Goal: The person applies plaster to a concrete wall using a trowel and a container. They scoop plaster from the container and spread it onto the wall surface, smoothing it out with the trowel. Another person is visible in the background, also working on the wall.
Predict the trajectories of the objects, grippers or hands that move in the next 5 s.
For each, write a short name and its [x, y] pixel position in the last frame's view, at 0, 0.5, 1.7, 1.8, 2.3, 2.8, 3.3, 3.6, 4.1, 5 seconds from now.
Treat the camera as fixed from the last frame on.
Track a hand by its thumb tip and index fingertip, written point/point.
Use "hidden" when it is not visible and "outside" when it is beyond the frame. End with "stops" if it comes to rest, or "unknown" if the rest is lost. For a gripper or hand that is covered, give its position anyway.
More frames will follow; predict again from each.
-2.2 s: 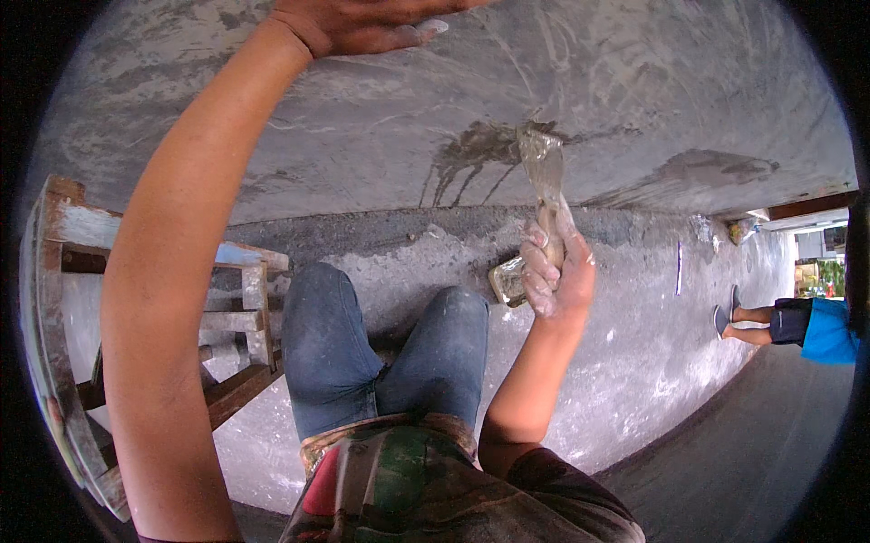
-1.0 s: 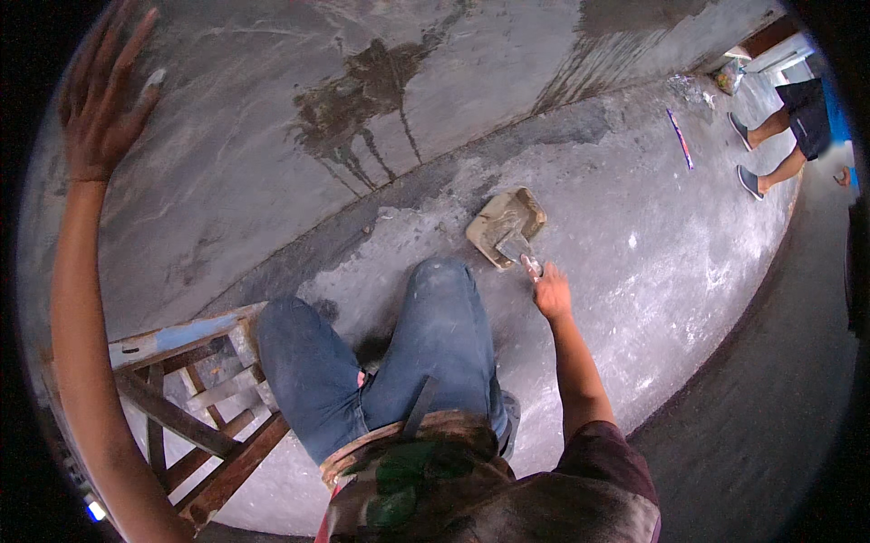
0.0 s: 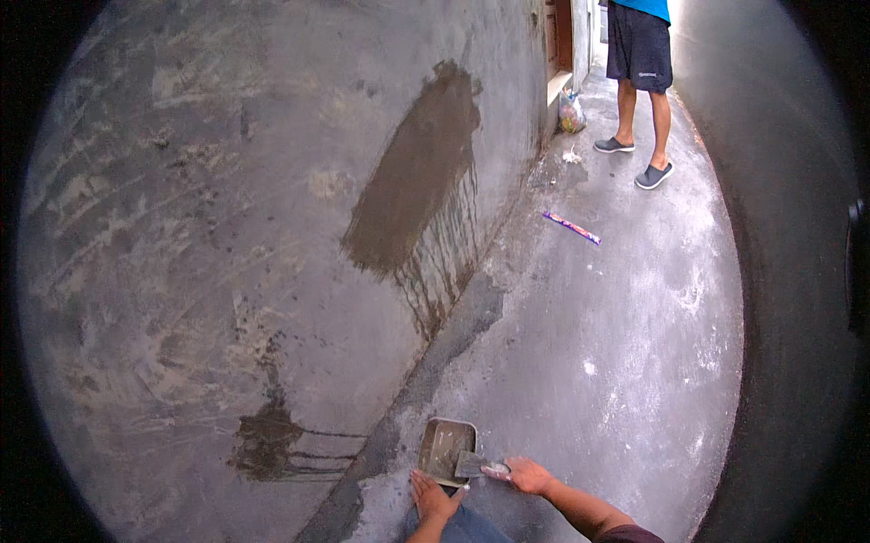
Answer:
metal putty trowel: [480, 467] [516, 472] [471, 430] [461, 445] [458, 454] [469, 446] [495, 438] [488, 423] [492, 448] [481, 473]
right hand: [509, 475]/[488, 469] [543, 483]/[536, 469] [476, 441]/[478, 442] [464, 441]/[469, 443] [461, 473]/[468, 466] [479, 448]/[484, 439] [507, 446]/[504, 435] [496, 428]/[501, 428] [500, 444]/[506, 446] [478, 471]/[489, 479]

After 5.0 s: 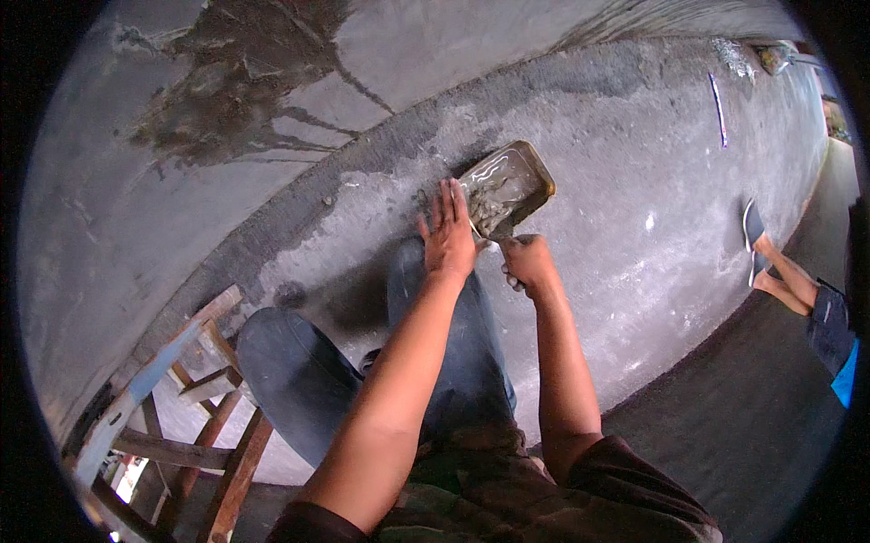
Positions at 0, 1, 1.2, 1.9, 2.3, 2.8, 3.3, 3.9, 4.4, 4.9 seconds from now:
metal putty trowel: [506, 242] [524, 236] [534, 245] [543, 250] [563, 217] [540, 217] [507, 238] [507, 233] [340, 151] [212, 165]
right hand: [506, 238]/[509, 255] [546, 272]/[531, 243] [558, 279]/[541, 252] [559, 281]/[554, 263] [571, 238]/[573, 216] [542, 223]/[547, 216] [515, 250]/[514, 236] [515, 257]/[508, 255] [319, 190]/[350, 162] [202, 204]/[226, 156]

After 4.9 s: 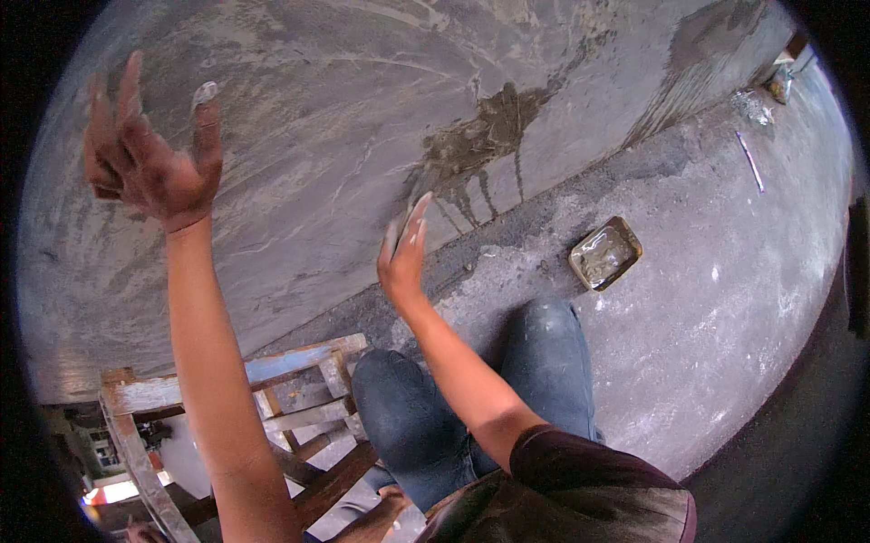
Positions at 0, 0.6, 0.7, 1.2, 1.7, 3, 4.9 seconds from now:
metal putty trowel: [415, 201] [493, 169] [468, 178] [502, 175] [455, 225] [464, 202] [596, 262]
right hand: [397, 228]/[430, 196] [469, 192]/[485, 173] [447, 195]/[465, 175] [475, 201]/[494, 178] [438, 244]/[462, 211] [452, 226]/[472, 189] [605, 294]/[601, 260]

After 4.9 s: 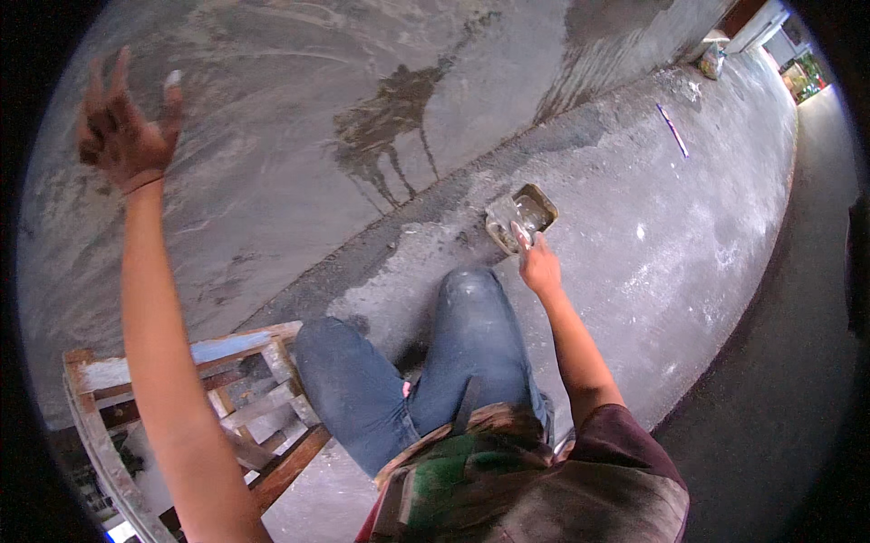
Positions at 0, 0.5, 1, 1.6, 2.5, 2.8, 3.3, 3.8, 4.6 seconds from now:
metal putty trowel: [514, 228] [537, 263] [537, 263] [556, 262] [549, 262] [569, 283] [565, 278] [577, 243] [849, 307]
beige rectangular plaster container: [522, 219] [522, 219] [522, 219] [522, 219] [522, 219] [522, 219] [517, 228] [532, 249] hidden
right hand: [526, 257]/[519, 225] [549, 287]/[541, 264] [549, 286]/[538, 264] [564, 287]/[559, 260] [559, 268]/[555, 271] [579, 291]/[576, 292] [561, 281]/[554, 282] [574, 254]/[566, 248] unknown

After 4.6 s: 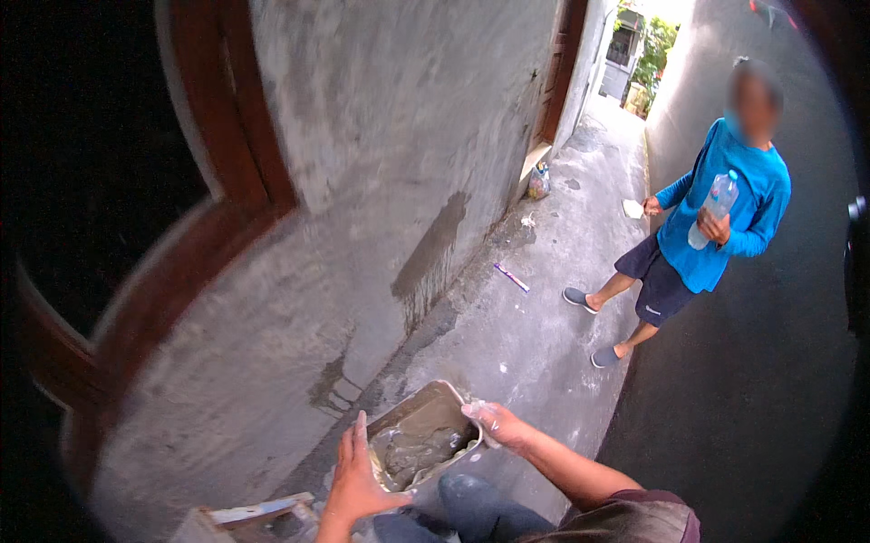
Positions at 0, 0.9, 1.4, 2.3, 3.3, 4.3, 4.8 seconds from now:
metal putty trowel: [478, 413] [575, 149] [573, 94] [579, 98] [597, 111] [542, 156] [520, 153]
beige rectangular plaster container: [419, 437] [509, 199] [537, 137] [563, 118] [563, 121] [538, 208] [492, 207]
left hand: [410, 495]/[358, 415] [474, 194]/[496, 205] [508, 135]/[524, 142] [548, 122]/[550, 126] [557, 128]/[555, 129] [511, 214]/[516, 214] [481, 220]/[483, 211]
right hand: [462, 407]/[457, 418] [584, 155]/[583, 154] [586, 93]/[579, 94] [587, 98]/[579, 98] [610, 113]/[602, 112] [546, 159]/[544, 161] [522, 152]/[524, 149]

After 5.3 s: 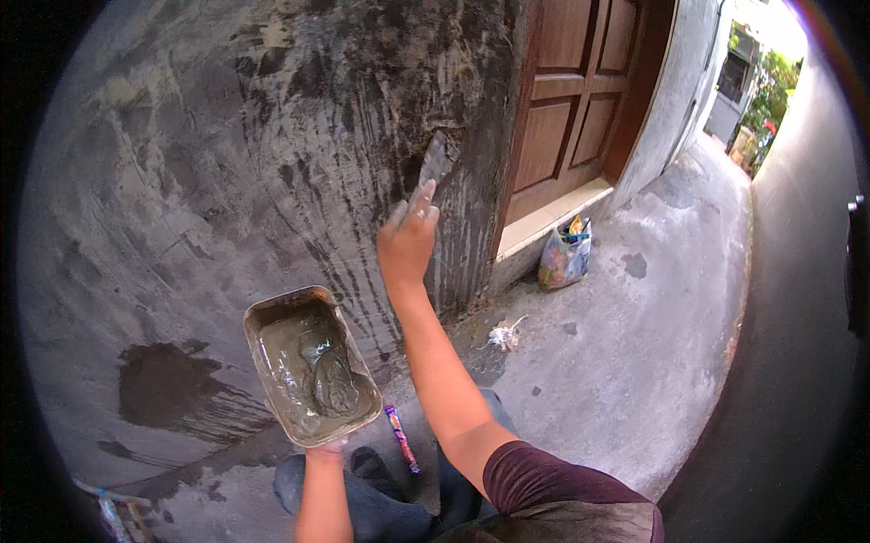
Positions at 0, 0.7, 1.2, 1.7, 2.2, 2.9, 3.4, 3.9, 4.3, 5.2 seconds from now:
metal putty trowel: [430, 176] [466, 243] [446, 185] [396, 201] [451, 324] [438, 374] [421, 297] [431, 319] [431, 344] [402, 369]
beige rectangular plaster container: [313, 367] [317, 365] [313, 362] [298, 363] [356, 352] [336, 364] [339, 359] [354, 359] [349, 360] [340, 352]
left hand: [291, 391]/[315, 363] [295, 390]/[315, 360] [279, 393]/[299, 351] [273, 396]/[295, 351] [311, 392]/[346, 348] [297, 406]/[327, 361] [296, 396]/[329, 353] [322, 378]/[351, 352] [322, 373]/[348, 348] [307, 380]/[341, 346]
right hand: [406, 205]/[433, 184] [466, 241]/[456, 241] [439, 169]/[437, 161] [384, 227]/[390, 208] [472, 336]/[450, 321] [455, 392]/[438, 373] [451, 303]/[435, 279] [458, 307]/[444, 283] [457, 339]/[431, 326] [409, 364]/[402, 363]

